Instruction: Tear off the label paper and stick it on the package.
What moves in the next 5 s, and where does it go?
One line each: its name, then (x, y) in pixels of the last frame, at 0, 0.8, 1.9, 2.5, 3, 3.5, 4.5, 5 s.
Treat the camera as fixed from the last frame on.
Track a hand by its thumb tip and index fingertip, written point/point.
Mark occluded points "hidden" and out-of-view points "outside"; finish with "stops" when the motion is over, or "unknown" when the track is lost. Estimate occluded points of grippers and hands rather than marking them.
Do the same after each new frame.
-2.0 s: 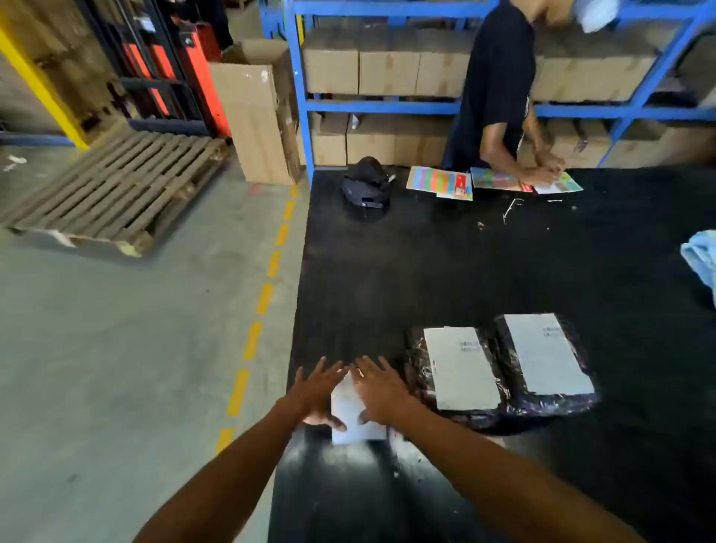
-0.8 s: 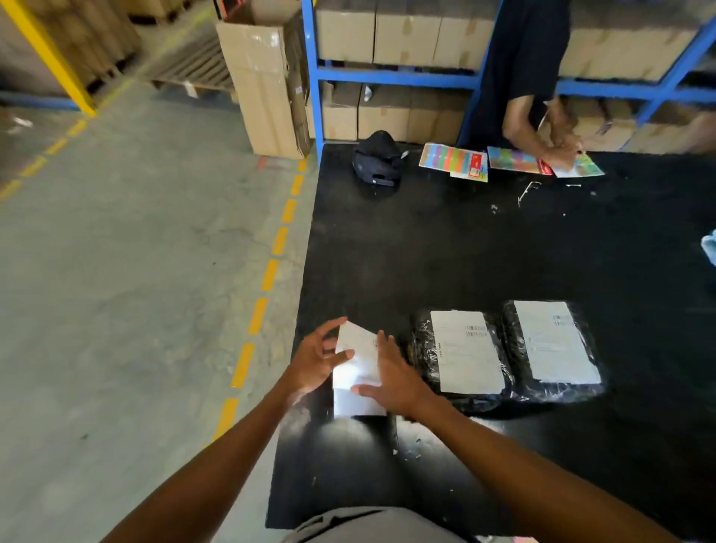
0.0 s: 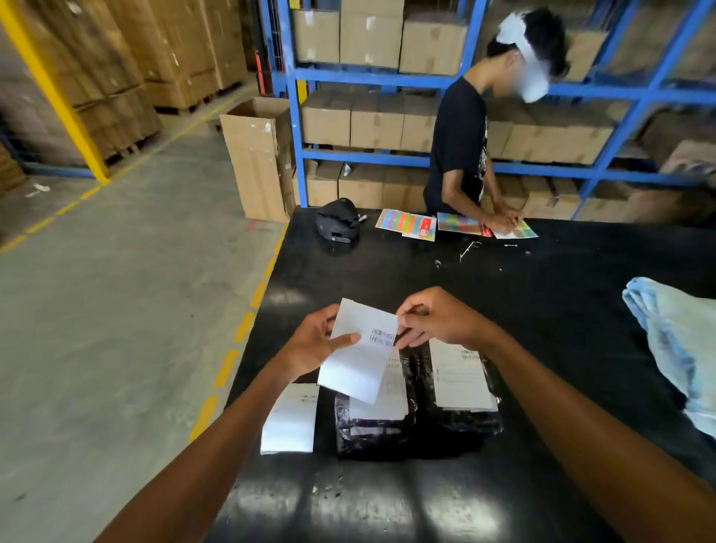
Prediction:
white shipping label: (359, 349) (430, 358) (419, 370) (404, 356) (410, 335) (400, 331) (375, 390) (376, 377)
left hand: (360, 338)/(358, 315) (394, 327)/(393, 326) (390, 330)/(400, 327) (375, 319)/(379, 327) (372, 311)/(375, 322) (415, 315)/(417, 325) (353, 374)/(355, 393) (352, 357)/(359, 368)
right hand: (401, 320)/(398, 325) (394, 321)/(391, 326) (396, 328)/(395, 333) (392, 317)/(395, 324) (410, 316)/(398, 314) (388, 336)/(392, 345) (399, 369)/(400, 376) (400, 344)/(400, 355)

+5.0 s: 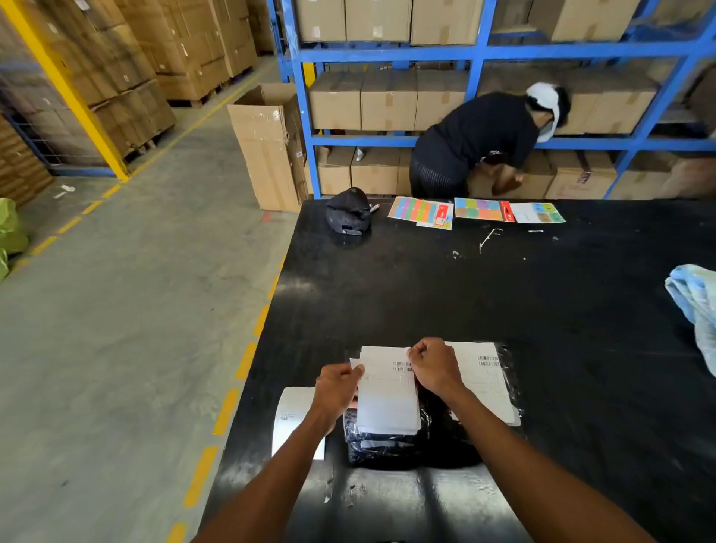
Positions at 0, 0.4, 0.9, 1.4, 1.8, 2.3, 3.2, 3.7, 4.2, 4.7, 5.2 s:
white shipping label: (387, 387) (387, 390) (386, 389) (383, 394) (384, 392) (385, 396) (384, 394) (389, 334) (387, 305) (386, 312) (383, 311)
black plastic-wrapped package: (384, 400) (384, 400) (384, 400) (384, 400) (384, 400) (384, 400) (384, 400) (388, 341) (387, 309) (385, 314) (382, 316)
translucent label backing paper: hidden hidden hidden hidden (374, 440) (381, 489) (363, 526) stops
left hand: (361, 366)/(368, 378) (359, 370)/(367, 376) (360, 369)/(366, 378) (361, 372)/(365, 381) (353, 443)/(356, 459) (346, 507)/(337, 515) (357, 392)/(365, 400) (356, 334)/(360, 348) (365, 314)/(365, 324) (365, 319)/(365, 312) (305, 357)/(308, 341)
right hand: (413, 351)/(413, 362) (410, 353)/(411, 363) (406, 352)/(412, 358) (369, 372)/(372, 351) (371, 385)/(371, 354) (371, 412)/(369, 372) (391, 394)/(401, 377) (396, 325)/(407, 313) (395, 313)/(408, 294) (395, 324)/(407, 304) (359, 320)/(357, 312)

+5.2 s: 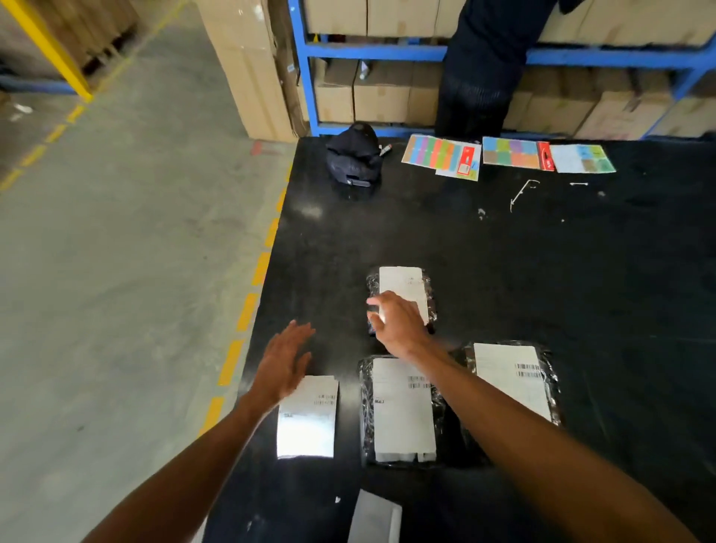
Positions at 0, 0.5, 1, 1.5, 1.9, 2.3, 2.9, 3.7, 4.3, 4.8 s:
white shipping label: (308, 416) (305, 418) (296, 404) (330, 380) (362, 394) (388, 390) (462, 401) (451, 407) (458, 365) (441, 387)
left hand: (310, 352)/(312, 329) (298, 432)/(298, 386) (290, 408)/(291, 385) (327, 375)/(327, 331) (366, 374)/(364, 346) (391, 371)/(391, 343) (413, 363)/(412, 353) (409, 345)/(411, 345) (406, 333)/(415, 339) (417, 345)/(421, 354)
right hand: (373, 312)/(370, 300) (321, 436)/(319, 386) (312, 416)/(315, 399) (361, 367)/(367, 363) (428, 369)/(427, 376) (461, 373)/(457, 376) (426, 360)/(426, 367) (432, 348)/(431, 355) (457, 327)/(458, 321) (415, 438)/(415, 361)

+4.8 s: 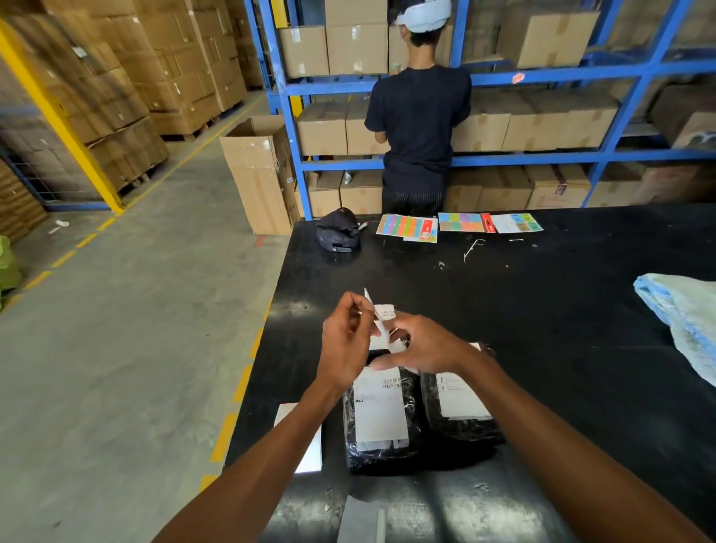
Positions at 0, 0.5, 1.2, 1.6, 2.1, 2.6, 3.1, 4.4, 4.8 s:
white shipping label: (386, 336) (389, 361) (377, 399) (377, 398) (378, 399) (375, 401) (375, 402) (375, 398) (373, 330)
black plastic-wrapped package: (379, 411) (379, 411) (379, 411) (379, 411) (379, 411) (379, 411) (379, 411) (375, 406) (374, 336)
left hand: (366, 305)/(370, 312) (372, 355)/(369, 349) (356, 384)/(357, 399) (357, 384)/(359, 397) (357, 384)/(360, 394) (357, 389)/(356, 401) (354, 411)/(352, 421) (354, 412)/(362, 404) (352, 341)/(355, 341)
right hand: (368, 365)/(373, 333) (388, 370)/(381, 358) (395, 389)/(401, 402) (400, 391)/(402, 399) (401, 394)/(402, 398) (383, 391)/(397, 381) (367, 405)/(367, 376) (371, 418)/(398, 381) (374, 344)/(397, 315)

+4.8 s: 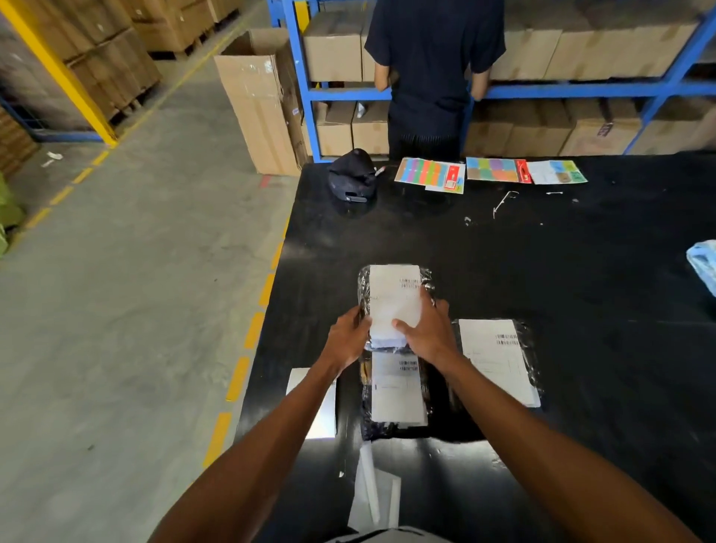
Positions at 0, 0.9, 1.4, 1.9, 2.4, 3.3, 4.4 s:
white shipping label: (395, 302) (394, 273) stops
white shipping label: (314, 405) (314, 405) (314, 405) (314, 405) (309, 400) (348, 368) (379, 352)
black plastic-wrapped package: (395, 309) (395, 280) stops
left hand: (371, 314)/(373, 312) (379, 289)/(367, 279) (379, 291)/(360, 275) (307, 417)/(299, 362) (304, 408)/(307, 381) (351, 348)/(352, 325) (377, 332)/(376, 319)
right hand: (395, 318)/(422, 286) (395, 288)/(417, 261) (392, 285)/(414, 261) (316, 403)/(320, 351) (323, 416)/(328, 387) (380, 333)/(378, 327) (429, 325)/(426, 332)

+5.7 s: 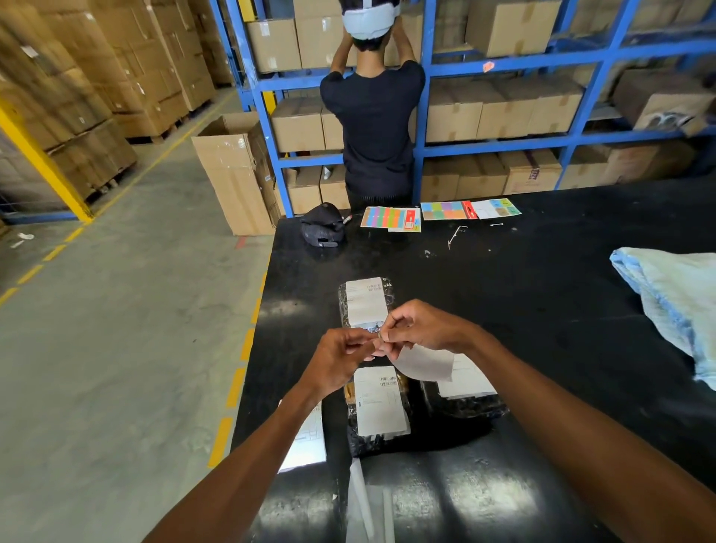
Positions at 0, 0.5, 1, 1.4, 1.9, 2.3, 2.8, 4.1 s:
white shipping label: (416, 359) (406, 356) (387, 348) (387, 365) (377, 408) (377, 402) stops
left hand: (379, 341)/(386, 340) (379, 334)/(385, 343) (376, 335)/(381, 342) (380, 340)/(373, 328) (360, 396)/(355, 398) (365, 393)/(361, 398) (358, 380)/(361, 390) (359, 378)/(358, 390)
right hand: (384, 336)/(384, 343) (406, 329)/(410, 328) (386, 366)/(386, 335) (382, 355)/(384, 368) (379, 404)/(382, 401) (396, 387)/(397, 398) (397, 375)/(394, 389) (382, 378)/(406, 376)

